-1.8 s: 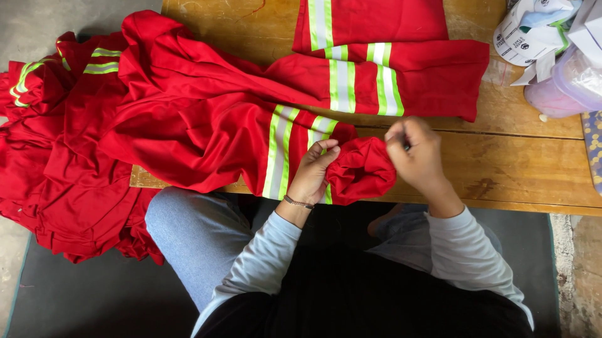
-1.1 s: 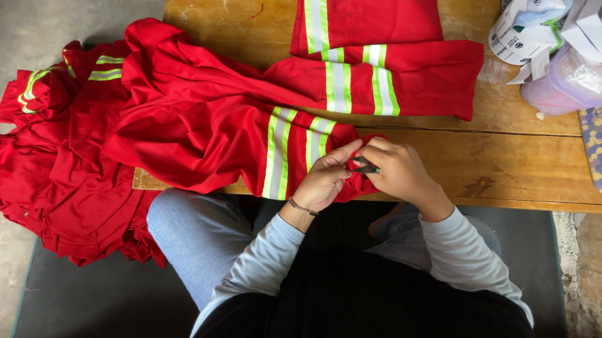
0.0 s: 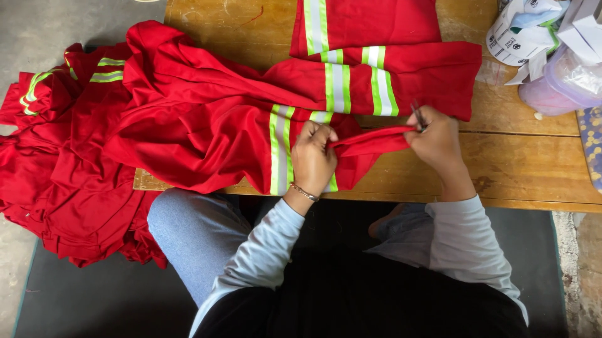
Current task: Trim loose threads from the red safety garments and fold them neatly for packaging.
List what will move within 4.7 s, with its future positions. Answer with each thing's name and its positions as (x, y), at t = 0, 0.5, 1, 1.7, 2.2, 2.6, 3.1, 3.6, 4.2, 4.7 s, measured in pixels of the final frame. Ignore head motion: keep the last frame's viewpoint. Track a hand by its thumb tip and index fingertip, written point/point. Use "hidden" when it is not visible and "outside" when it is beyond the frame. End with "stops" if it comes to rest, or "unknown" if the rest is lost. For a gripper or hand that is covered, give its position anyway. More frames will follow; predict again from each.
red trousers with reflective stripes: (243, 117) (249, 117) (253, 116) (261, 112) (278, 122) (287, 117) (297, 112) (272, 138) stops
black thread snips: (419, 118) (442, 119) (462, 112) (449, 118) (533, 115) (474, 111) (590, 89) (464, 124) (417, 142) (414, 128)
left hand: (329, 143)/(333, 141) (348, 163)/(344, 146) (313, 180)/(299, 151) (316, 178)/(300, 149) (318, 160)/(315, 142) (275, 96)/(276, 86) (182, 34)/(180, 52) (225, 112)/(205, 78) (203, 139)/(197, 115) (335, 158)/(325, 138)
right hand: (407, 135)/(408, 125) (416, 129)/(426, 113) (443, 121)/(450, 113) (430, 127)/(435, 114) (531, 120)/(540, 117) (458, 113)/(468, 107) (565, 63)/(577, 75) (442, 113)/(446, 114) (409, 153)/(412, 152) (395, 136)/(396, 120)

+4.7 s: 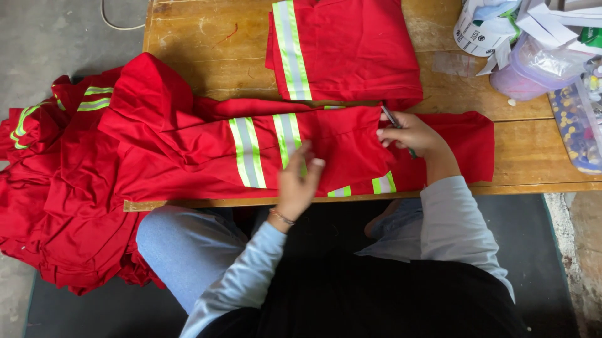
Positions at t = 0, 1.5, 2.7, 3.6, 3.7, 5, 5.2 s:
black thread snips: (395, 125) (377, 106) (327, 168) (333, 155) (331, 158) (376, 126) (376, 126)
left hand: (319, 161)/(308, 143) (313, 165)/(307, 169) (313, 153)/(320, 153) (302, 162)/(292, 139) (301, 162)/(291, 141) (360, 198)/(365, 179) (359, 198)/(367, 187)
right hand: (378, 134)/(378, 119) (365, 116)/(366, 113) (329, 162)/(326, 159) (330, 166)/(322, 145) (326, 166)/(321, 150) (371, 140)/(380, 132) (371, 141)/(368, 126)

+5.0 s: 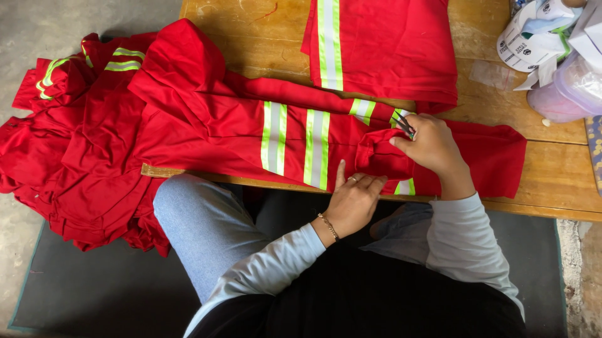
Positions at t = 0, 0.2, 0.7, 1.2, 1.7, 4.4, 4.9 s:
red trousers with reflective stripes: (277, 136) (278, 135) (280, 133) (284, 135) (289, 134) (281, 116) (286, 135)
black thread snips: (404, 126) (403, 127) (480, 108) (496, 111) (464, 143) hidden hidden
left hand: (377, 196)/(385, 178) (376, 196)/(385, 186) (337, 176)/(339, 160) (306, 169)/(298, 146) (301, 165)/(291, 145) (60, 62)/(50, 40) (126, 135)/(118, 149)
right hand: (397, 140)/(407, 133) (396, 141)/(396, 125) (462, 112)/(462, 115) (473, 120)/(480, 104) (442, 149)/(450, 116) unknown

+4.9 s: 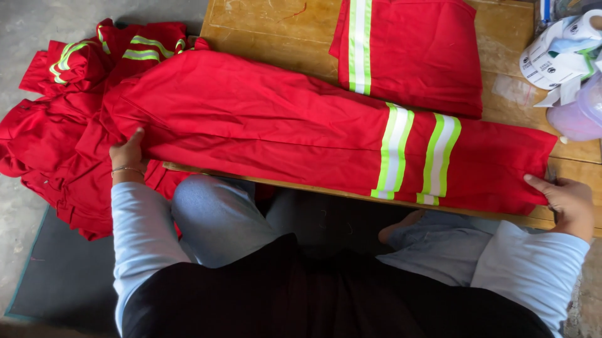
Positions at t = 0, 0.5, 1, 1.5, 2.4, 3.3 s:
red trousers with reflective stripes: (306, 136) (314, 138) (316, 142) (298, 140) (308, 139) (313, 134)
black thread snips: hidden hidden (567, 159) (488, 146) (492, 140) (462, 145)
left hand: (141, 127)/(132, 140) (110, 128)/(131, 119) (171, 110)/(148, 99) (427, 144)/(426, 121) (313, 113)/(284, 119) (342, 150)/(339, 150)
right hand: (522, 175)/(539, 190) (511, 180)/(527, 199) (549, 154)/(573, 161) (480, 148)/(493, 148) (476, 141)/(498, 146) (451, 147)/(465, 145)

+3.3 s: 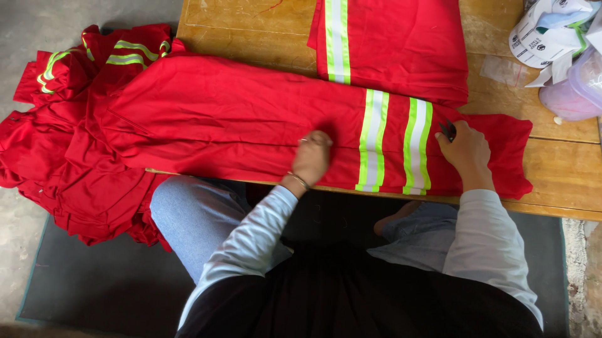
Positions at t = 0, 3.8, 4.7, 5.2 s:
red trousers with reflective stripes: (296, 127) (316, 122) (333, 128) (315, 134)
black thread snips: (449, 131) hidden (564, 170) (571, 186)
left hand: (327, 142)/(324, 142) (109, 90)/(94, 94) (184, 74)/(143, 46) (418, 205)/(422, 172)
right hand: (437, 133)/(453, 130) (541, 176)/(563, 169) (551, 170)/(569, 178) (552, 186)/(585, 206)

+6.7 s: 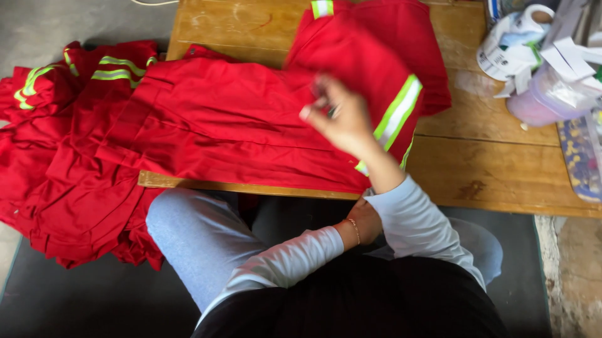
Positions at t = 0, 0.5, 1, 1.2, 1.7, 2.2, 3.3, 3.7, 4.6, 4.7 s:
red trousers with reflective stripes: (273, 127) (257, 126) (258, 134) (283, 137) (294, 140) (291, 140) (290, 139) (290, 140) (295, 139) (295, 138)
black thread snips: (329, 110) (417, 95) (407, 111) (429, 109) (443, 119) (440, 136) (436, 134) (440, 127) (449, 111) (449, 107)
left hand: (382, 211)/(385, 200) (279, 132)/(265, 123) (263, 141)/(253, 143) (273, 153)/(268, 153) (298, 107)/(295, 113) (280, 104)/(281, 111) (174, 75)/(182, 88) (280, 107)/(272, 132) (296, 118)/(290, 125) (301, 114)/(286, 120)
right hand: (306, 112)/(317, 83) (401, 100)/(399, 83) (380, 122)/(384, 121) (411, 119)/(425, 123) (423, 116)/(440, 128) (413, 138)/(433, 140) (412, 130)/(427, 139) (422, 111)/(431, 100) (432, 109)/(448, 116) (432, 105)/(454, 99)

